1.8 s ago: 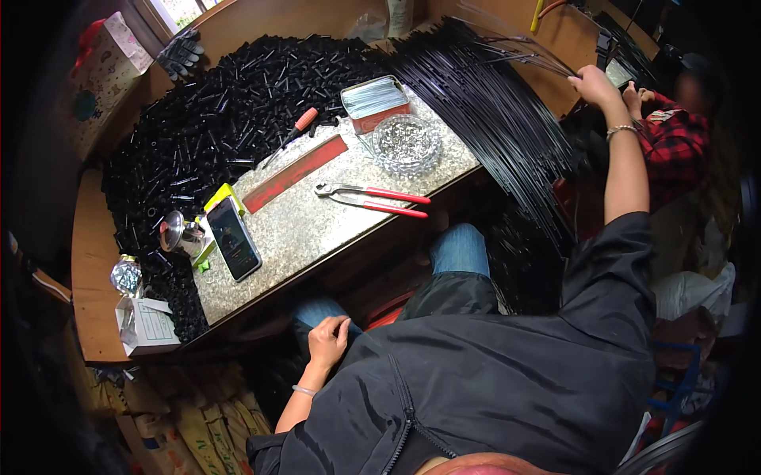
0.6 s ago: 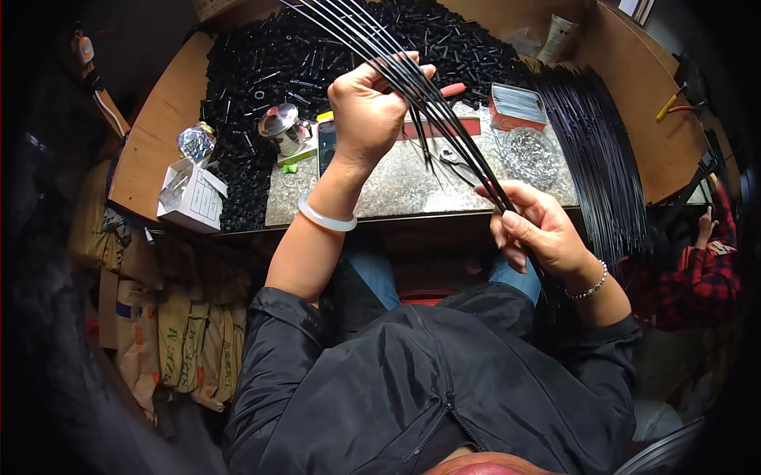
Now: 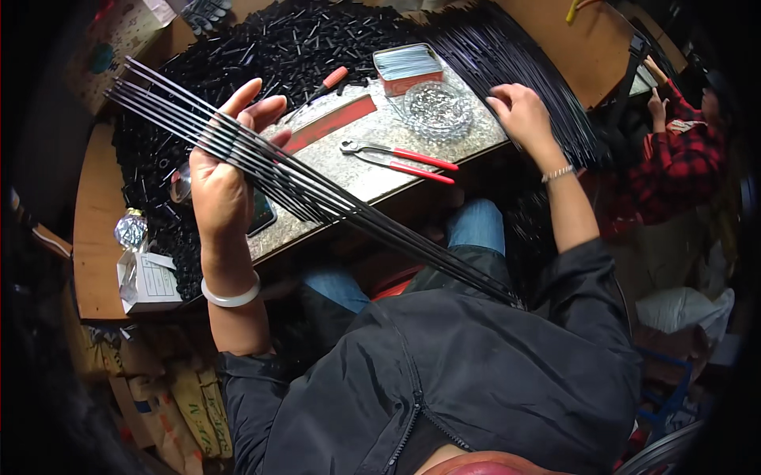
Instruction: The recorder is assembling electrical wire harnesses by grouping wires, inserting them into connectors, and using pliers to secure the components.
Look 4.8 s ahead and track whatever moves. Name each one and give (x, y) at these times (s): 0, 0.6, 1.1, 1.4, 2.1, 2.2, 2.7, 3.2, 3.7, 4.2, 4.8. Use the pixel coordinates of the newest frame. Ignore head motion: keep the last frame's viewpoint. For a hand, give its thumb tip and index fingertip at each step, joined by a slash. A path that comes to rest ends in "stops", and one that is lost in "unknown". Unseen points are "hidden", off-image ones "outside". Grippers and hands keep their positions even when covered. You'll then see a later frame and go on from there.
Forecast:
bundle of black umbrella ribs: (297, 180) (314, 162) (307, 117) (314, 125) (321, 159) (327, 161) (362, 216) (360, 219) (360, 215) (360, 217) (364, 226)
left hand: (240, 112)/(259, 84) (271, 109)/(283, 85) (305, 90)/(302, 60) (321, 116)/(331, 81) (291, 119)/(289, 95) (311, 167)/(307, 111) (369, 225)/(389, 200) (367, 218)/(395, 201) stops
right hand: (491, 101)/(495, 96) (566, 83)/(568, 88) (492, 167)/(489, 165) (448, 217)/(421, 167) (399, 225)/(396, 218) (395, 223)/(394, 216) (414, 240)/(411, 229) (409, 61)/(411, 55) (413, 51)/(414, 48) (343, 99)/(343, 97) (332, 110)/(334, 105)

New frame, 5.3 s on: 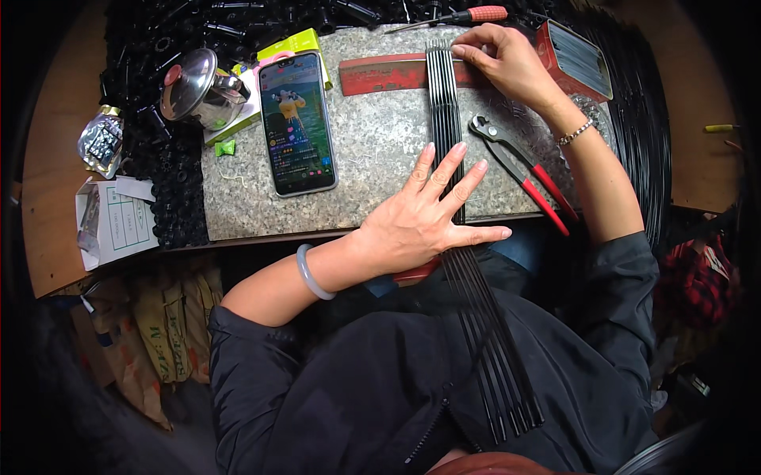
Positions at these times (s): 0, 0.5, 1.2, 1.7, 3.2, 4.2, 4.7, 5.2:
bundle of black umbrella ribs: (458, 243) (458, 244) (463, 229) (463, 229) (457, 238) (457, 234) (458, 234) (460, 213)
short silver wire: hidden hidden hidden hidden (457, 52) (443, 46) (427, 42) (453, 51)
left hand: (462, 232)/(511, 229) (464, 232)/(512, 226) (462, 224)/(516, 221) (465, 233)/(515, 221) (464, 231)/(513, 218) (466, 231)/(514, 218) (465, 231)/(512, 220) (485, 293)/(521, 230)
right hand: (458, 50)/(459, 45) (459, 50)/(454, 41) (493, 26)/(487, 11) (591, 58)/(591, 55) (465, 46)/(468, 48) (451, 44)/(451, 43) (439, 37)/(427, 31) (578, 60)/(581, 56)

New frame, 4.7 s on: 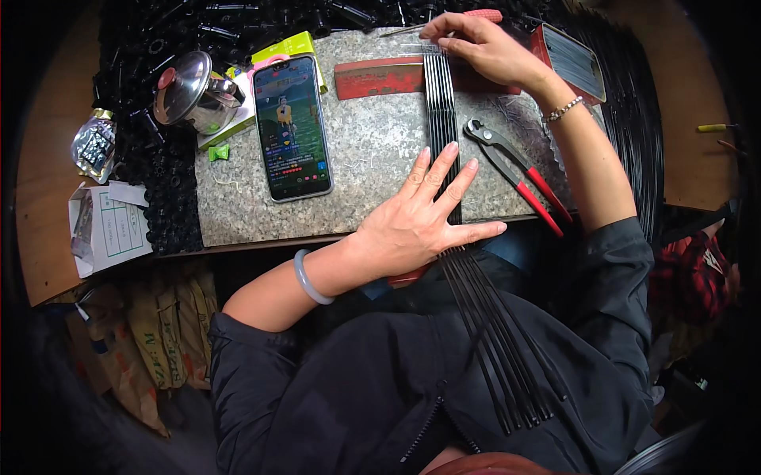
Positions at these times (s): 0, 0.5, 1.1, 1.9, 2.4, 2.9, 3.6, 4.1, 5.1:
bundle of black umbrella ribs: (453, 237) (457, 217) (516, 304) (508, 286) (510, 287) (511, 294) (509, 296) (499, 281) (453, 201)
short silver wire: (433, 52) (451, 62) hidden hidden hidden hidden hidden hidden hidden
short silver wire: (422, 45) (450, 55) hidden hidden hidden hidden hidden hidden hidden
short silver wire: hidden hidden (588, 346) (590, 337) (584, 336) (576, 347) (558, 351) (550, 364) (485, 246)
left hand: (461, 234)/(507, 222) (482, 295)/(517, 234) (545, 329)/(597, 301) (539, 314)/(564, 294) (540, 313)/(566, 294) (543, 330)/(570, 307) (534, 330)/(577, 313) (528, 329)/(558, 305) (427, 201)/(448, 125)
right hand: (434, 40)/(422, 35) (572, 62)/(575, 59) (613, 318)/(625, 322) (608, 331)/(620, 340) (605, 329)/(617, 338) (590, 339)/(602, 347) (587, 333)/(597, 350) (579, 347)/(590, 361) (450, 266)/(465, 258)

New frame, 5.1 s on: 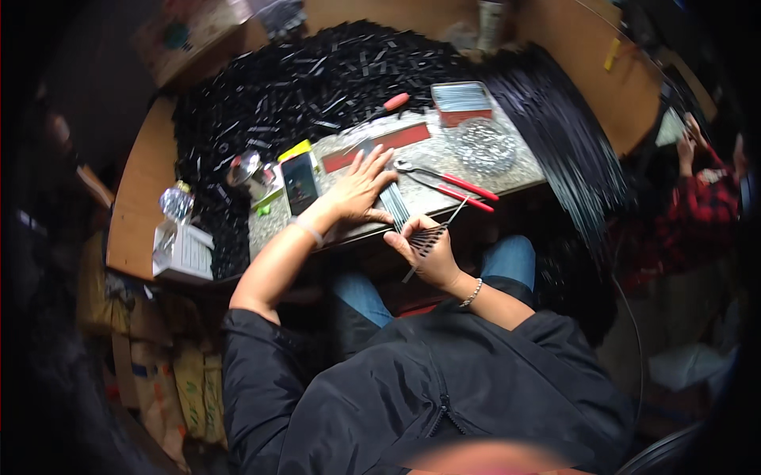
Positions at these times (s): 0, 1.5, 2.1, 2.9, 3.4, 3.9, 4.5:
bundle of black umbrella ribs: (398, 211) (428, 266) (440, 328) (449, 316) (448, 328) (439, 345) (436, 347)
short silver wire: hidden hidden (448, 240) (458, 229) (458, 238) (440, 252) (433, 255)
short silver wire: hidden hidden (438, 233) (450, 223) (448, 231) (430, 244) (426, 248)
short silver wire: (435, 239) hidden hidden (555, 414) (555, 426) (551, 462) (548, 467)
large black plastic umbrella runner: hidden hidden hidden hidden (369, 127) (341, 233) (365, 241)
small black plastic umbrella runner: hidden hidden hidden hidden hidden (365, 231) (389, 243)
left hand: (392, 225)/(394, 174) (401, 239)/(435, 171) (342, 126)/(330, 117) (405, 112)/(394, 108) (383, 133)/(375, 133) (367, 227)/(380, 223) (385, 240)/(399, 242)
right hand: (393, 240)/(405, 237) (433, 271)/(406, 261) (441, 245)/(424, 263) (450, 236)/(433, 255) (448, 244)/(429, 261) (434, 268)/(425, 274) (428, 276)/(422, 279)

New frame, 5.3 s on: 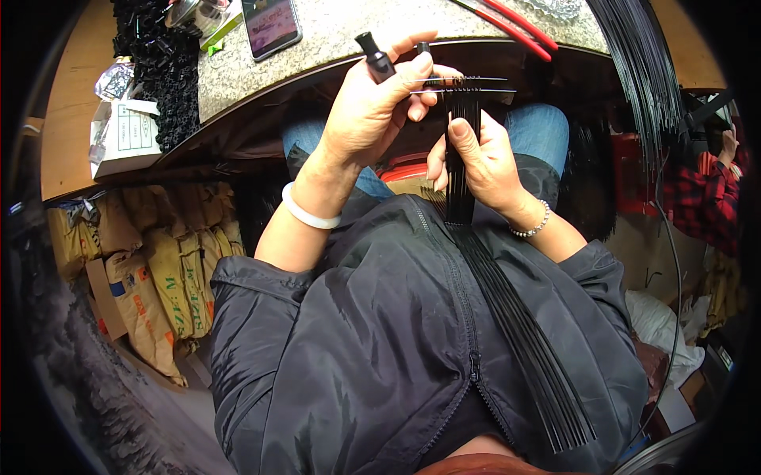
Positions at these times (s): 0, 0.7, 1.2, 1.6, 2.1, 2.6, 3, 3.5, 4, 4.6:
short silver wire: (464, 91) (463, 89) (464, 88) (460, 90) (462, 91) (458, 87) (447, 87) (454, 82) stops
large black plastic umbrella runner: (376, 58) (374, 68) (354, 87) (368, 91) (375, 82) (376, 76) (375, 75) (373, 106) (335, 84) (430, 35)
small black plastic umbrella runner: (424, 62) (434, 67) (432, 71) (433, 69) (436, 73) (434, 69) (432, 71) (437, 64) (443, 66) (439, 75)
left hand: (421, 56)/(440, 47) (433, 67)/(447, 63) (386, 72)/(429, 77) (439, 95)/(439, 62) (429, 98)/(433, 87) (428, 90)/(432, 84) (425, 91)/(429, 86) (422, 90)/(414, 81) (395, 78)/(367, 45) (414, 20)/(437, 23)
right hand: (457, 120)/(431, 116) (455, 119)/(431, 123) (447, 121)/(423, 111) (464, 115)/(429, 120) (475, 111)/(427, 129) (477, 101)/(425, 138) (465, 96)/(407, 142) (466, 97)/(433, 155) stops

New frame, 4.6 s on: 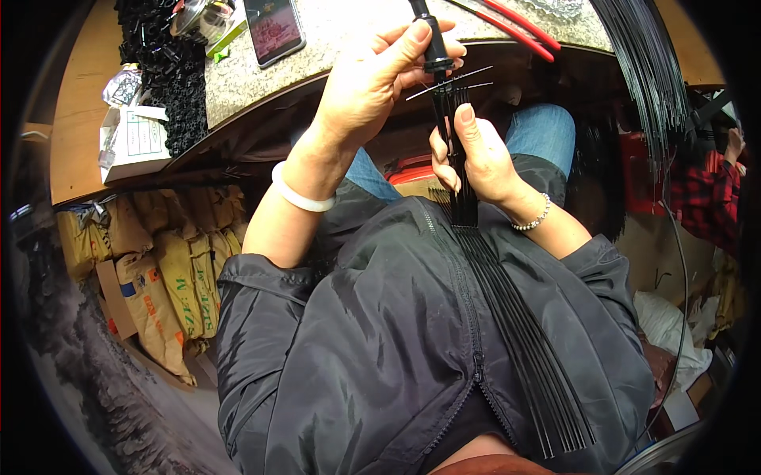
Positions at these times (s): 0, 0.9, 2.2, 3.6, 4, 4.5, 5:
bundle of black umbrella ribs: (466, 230) (469, 228) (468, 228) (465, 231) (470, 191) (461, 48) (435, 78)
short silver wire: (451, 80) (455, 74) (460, 83) (463, 99) hidden hidden hidden
short silver wire: (571, 451) (579, 447) (579, 446) (588, 436) hidden hidden hidden
large black plastic umbrella runner: (430, 39) (433, 44) (441, 53) (458, 62) (493, 94) outside outside
left hand: (413, 25)/(438, 26) (433, 37)/(451, 33) (459, 121)/(462, 61) (455, 122)/(470, 81) (472, 133)/(483, 109) (392, 1)/outside (448, 29)/(440, 16)
right hand: (465, 101)/(439, 156) (467, 98)/(439, 152) (477, 102)/(443, 158) (484, 115)/(454, 171) (503, 153)/(443, 180) (480, 34)/(436, 85) (452, 67)/(437, 60)

